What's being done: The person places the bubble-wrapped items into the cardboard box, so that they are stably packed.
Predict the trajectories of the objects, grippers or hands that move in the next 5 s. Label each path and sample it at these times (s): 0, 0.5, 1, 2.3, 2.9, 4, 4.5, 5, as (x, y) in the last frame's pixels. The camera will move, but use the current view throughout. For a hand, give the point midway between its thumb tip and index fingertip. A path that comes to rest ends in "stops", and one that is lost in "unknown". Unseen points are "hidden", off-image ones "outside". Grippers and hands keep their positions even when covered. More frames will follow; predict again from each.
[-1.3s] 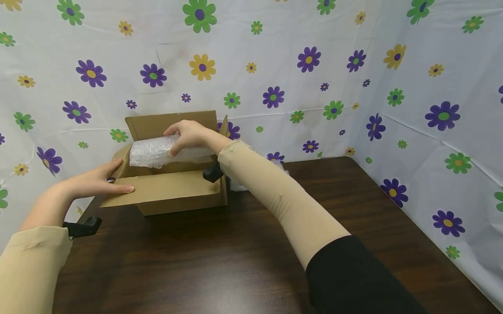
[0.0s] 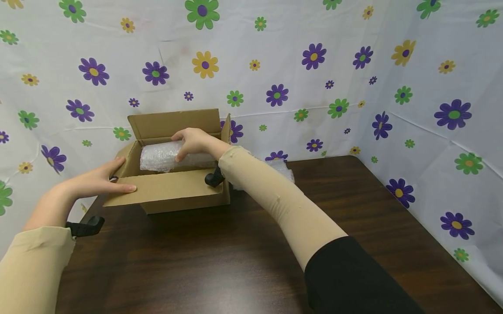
thick bubble-wrapped roll: (178, 156) (179, 162) (189, 167) stops
right hand: (170, 149) (172, 157) (173, 157) (238, 121) (263, 158) (262, 176) (261, 177) (260, 180)

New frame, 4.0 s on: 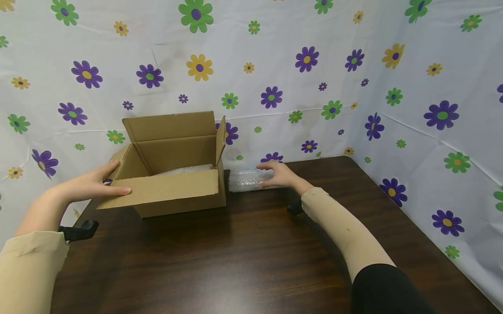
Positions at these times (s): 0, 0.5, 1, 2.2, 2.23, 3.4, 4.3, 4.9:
bubble-wrapped cylinder: (259, 180) (259, 180) (258, 180) (258, 177) (258, 176) (262, 174) (260, 173) (253, 166)
right hand: (257, 177) (256, 178) (255, 181) (258, 176) (258, 176) (266, 173) (265, 172) (258, 164)

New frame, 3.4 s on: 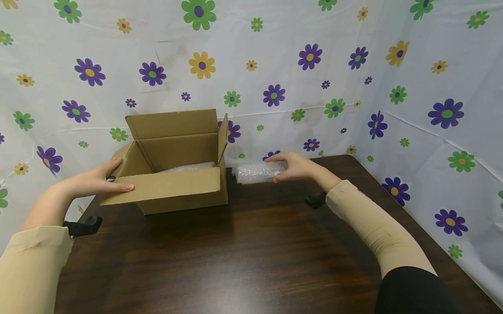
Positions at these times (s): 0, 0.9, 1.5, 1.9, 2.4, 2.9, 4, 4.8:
bubble-wrapped cylinder: (264, 172) (263, 171) (255, 164) (241, 154) (209, 133) (176, 125) (168, 129) (174, 140)
right hand: (269, 172) (267, 170) (260, 162) (247, 150) (213, 129) (179, 122) (162, 127) (169, 138)

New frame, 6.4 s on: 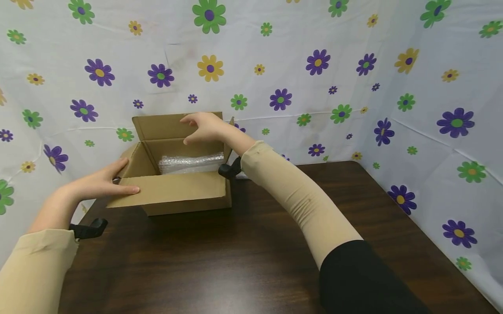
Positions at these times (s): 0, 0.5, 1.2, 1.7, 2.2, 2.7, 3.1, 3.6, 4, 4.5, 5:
flat bluish bubble-wrapped packet: (275, 172) (275, 172) (275, 172) (275, 172) (275, 172) (266, 170) stops
right hand: (180, 131) (212, 116) (259, 145) (266, 163) (266, 169) (267, 170) (265, 171) (262, 172) stops

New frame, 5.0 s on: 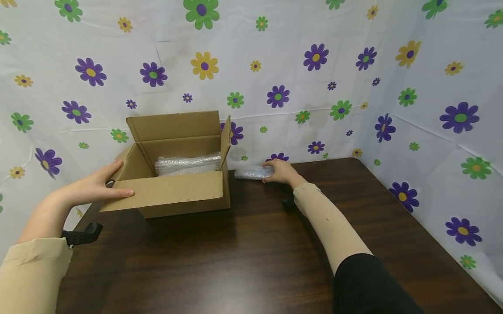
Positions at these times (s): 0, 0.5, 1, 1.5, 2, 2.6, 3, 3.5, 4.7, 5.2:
flat bluish bubble-wrapped packet: (260, 173) (262, 171) (268, 177) (273, 180) (273, 183) (272, 184) (268, 181) (254, 176) (197, 146) (171, 140)
right hand: (262, 174) (266, 173) (275, 180) (280, 182) (280, 185) (282, 186) (277, 183) (263, 177) (212, 145) (183, 139)

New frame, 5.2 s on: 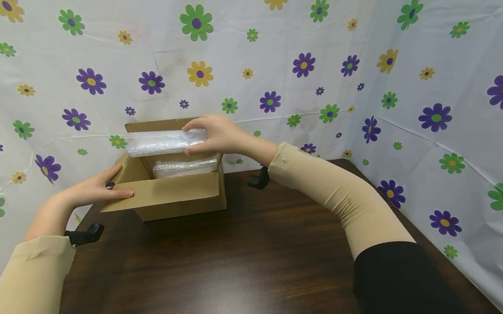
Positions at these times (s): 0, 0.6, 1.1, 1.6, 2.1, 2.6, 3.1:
flat bluish bubble-wrapped packet: (170, 142) (156, 144) (162, 151) (168, 153) (171, 167) hidden hidden
right hand: (181, 141) (163, 143) (167, 149) (172, 150) (174, 163) (176, 165) (178, 140)

